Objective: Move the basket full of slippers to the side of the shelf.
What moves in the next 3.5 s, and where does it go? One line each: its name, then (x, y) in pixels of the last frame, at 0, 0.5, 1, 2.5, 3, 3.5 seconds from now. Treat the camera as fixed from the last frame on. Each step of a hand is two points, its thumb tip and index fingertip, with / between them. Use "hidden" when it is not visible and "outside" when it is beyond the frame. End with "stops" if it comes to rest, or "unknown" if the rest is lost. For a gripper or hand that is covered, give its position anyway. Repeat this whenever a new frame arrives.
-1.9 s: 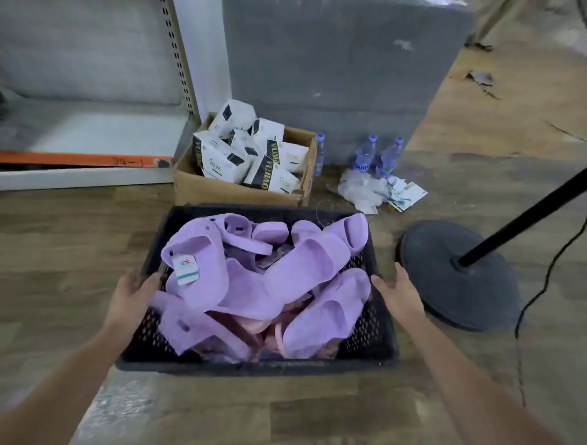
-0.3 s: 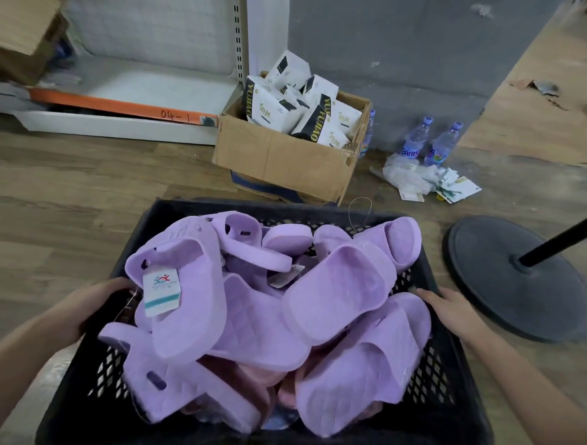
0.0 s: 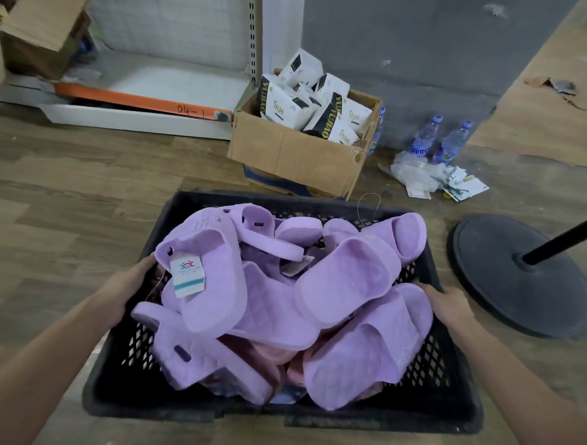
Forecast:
black plastic basket: (284, 310) (266, 397) outside hidden hidden hidden
purple quilted slipper: (349, 279) (340, 353) (339, 429) hidden hidden hidden
purple quilted slipper: (369, 346) (383, 436) outside hidden hidden hidden
purple quilted slipper: (260, 231) (220, 304) outside hidden hidden hidden
purple quilted slipper with barcode tag: (297, 230) (267, 285) (138, 312) hidden hidden hidden
purple quilted slipper: (268, 310) (238, 417) outside hidden hidden hidden
left hand: (167, 256)/(162, 276) (84, 345)/(100, 366) outside unknown
right hand: (417, 283)/(420, 297) (427, 341)/(432, 360) (483, 351)/(490, 378) unknown

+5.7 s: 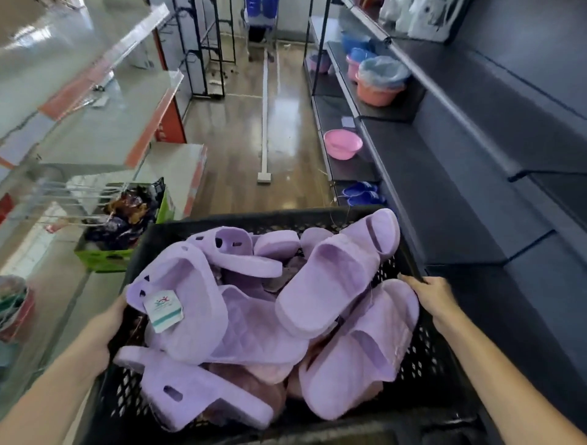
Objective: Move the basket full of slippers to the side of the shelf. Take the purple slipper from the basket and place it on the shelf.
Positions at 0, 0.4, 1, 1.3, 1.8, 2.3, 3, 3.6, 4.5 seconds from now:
black plastic basket: (275, 326) (270, 222) (276, 144) (276, 135) (284, 150) (281, 179) (282, 176) (283, 169) (283, 169)
purple quilted slipper: (327, 284) (313, 208) (305, 146) (301, 141) (304, 156) (298, 183) (300, 177) (297, 162) (298, 164)
purple quilted slipper: (360, 349) (335, 250) (316, 167) (312, 156) (314, 167) (306, 193) (307, 188) (303, 170) (305, 169)
purple quilted slipper: (234, 251) (244, 168) (258, 116) (261, 114) (270, 135) (270, 166) (272, 162) (273, 152) (273, 152)
purple quilted slipper with barcode tag: (275, 243) (275, 172) (280, 119) (280, 115) (285, 134) (282, 165) (283, 161) (283, 154) (283, 154)
purple quilted slipper: (257, 330) (257, 204) (265, 127) (268, 120) (279, 139) (278, 171) (278, 167) (280, 143) (280, 143)
right hand: (395, 275)/(400, 290) (361, 187)/(363, 198) (339, 131)/(340, 140) (332, 127)/(331, 132) (327, 145)/(327, 146) (318, 176)/(317, 178) (319, 169)/(322, 174) (315, 161)/(319, 162) (308, 170)/(305, 169)

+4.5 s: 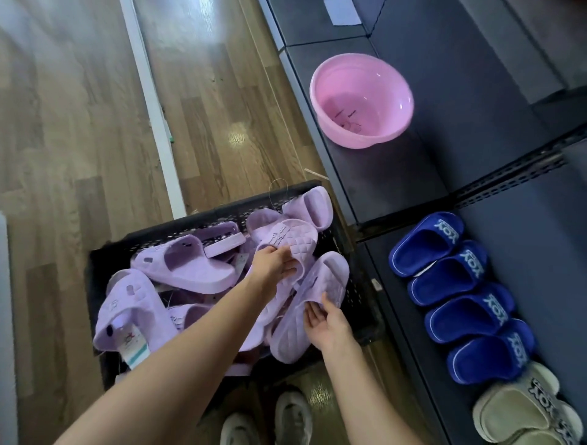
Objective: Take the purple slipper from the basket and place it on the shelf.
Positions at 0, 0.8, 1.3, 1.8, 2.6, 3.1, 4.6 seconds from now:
purple quilted slipper: (280, 271) (258, 261) hidden hidden hidden hidden hidden
purple quilted slipper: (310, 306) (438, 302) hidden hidden hidden hidden hidden
left hand: (290, 249)/(291, 252) (295, 268)/(285, 253) unknown
right hand: (317, 294)/(311, 299) (409, 302)/(414, 302) unknown

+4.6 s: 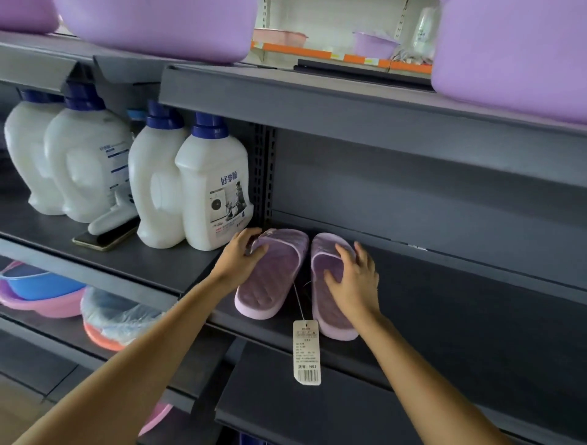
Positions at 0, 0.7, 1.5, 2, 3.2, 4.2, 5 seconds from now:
left hand: (266, 244)/(261, 227) outside outside outside outside outside outside
right hand: (326, 267)/(339, 241) (240, 433)/(231, 378) outside outside outside outside outside

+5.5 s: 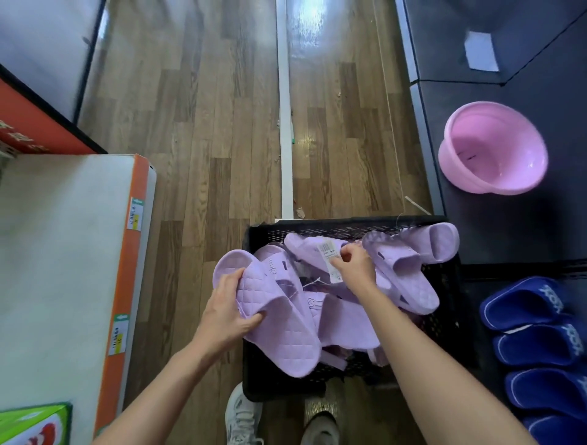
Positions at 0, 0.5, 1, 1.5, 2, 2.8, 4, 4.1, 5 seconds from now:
purple quilted slipper: (266, 312) (300, 318) hidden hidden hidden hidden hidden hidden hidden
purple quilted slipper with barcode tag: (335, 263) (463, 291) hidden hidden hidden hidden hidden hidden hidden
left hand: (266, 312)/(249, 267) (320, 330)/(294, 201) unknown
right hand: (333, 260)/(337, 262) (481, 300)/(500, 321) unknown

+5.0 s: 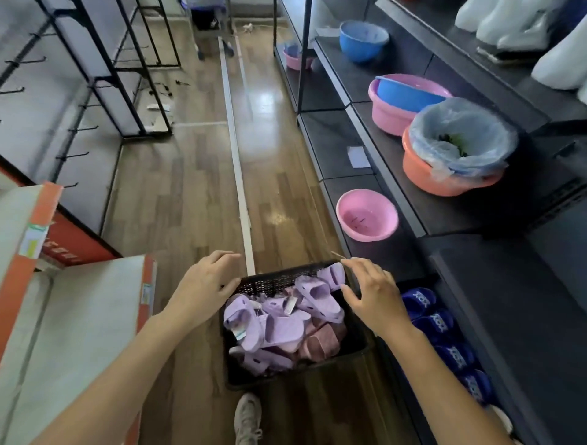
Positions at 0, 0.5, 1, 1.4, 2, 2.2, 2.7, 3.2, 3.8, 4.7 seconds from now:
purple quilted slipper: (280, 329) (280, 329) (280, 329) (282, 330) (296, 320) (296, 319) (295, 314) (303, 285) (330, 282) (376, 316)
left hand: (239, 276)/(241, 254) (210, 304)/(212, 289) (230, 322)/(227, 309) (228, 320)/(226, 306) (238, 314)/(237, 306) (241, 317)/(242, 315) (237, 311)/(241, 311) (240, 307)/(244, 306) (277, 296)/(280, 305) (285, 294)/(289, 296)
right hand: (343, 285)/(342, 260) (290, 303)/(291, 289) (272, 321)/(265, 308) (275, 313)/(268, 311) (304, 311)/(305, 309) (304, 314)/(309, 309) (288, 309)/(286, 312) (299, 286)/(296, 288) (324, 283)/(321, 283) (369, 308)/(366, 308)

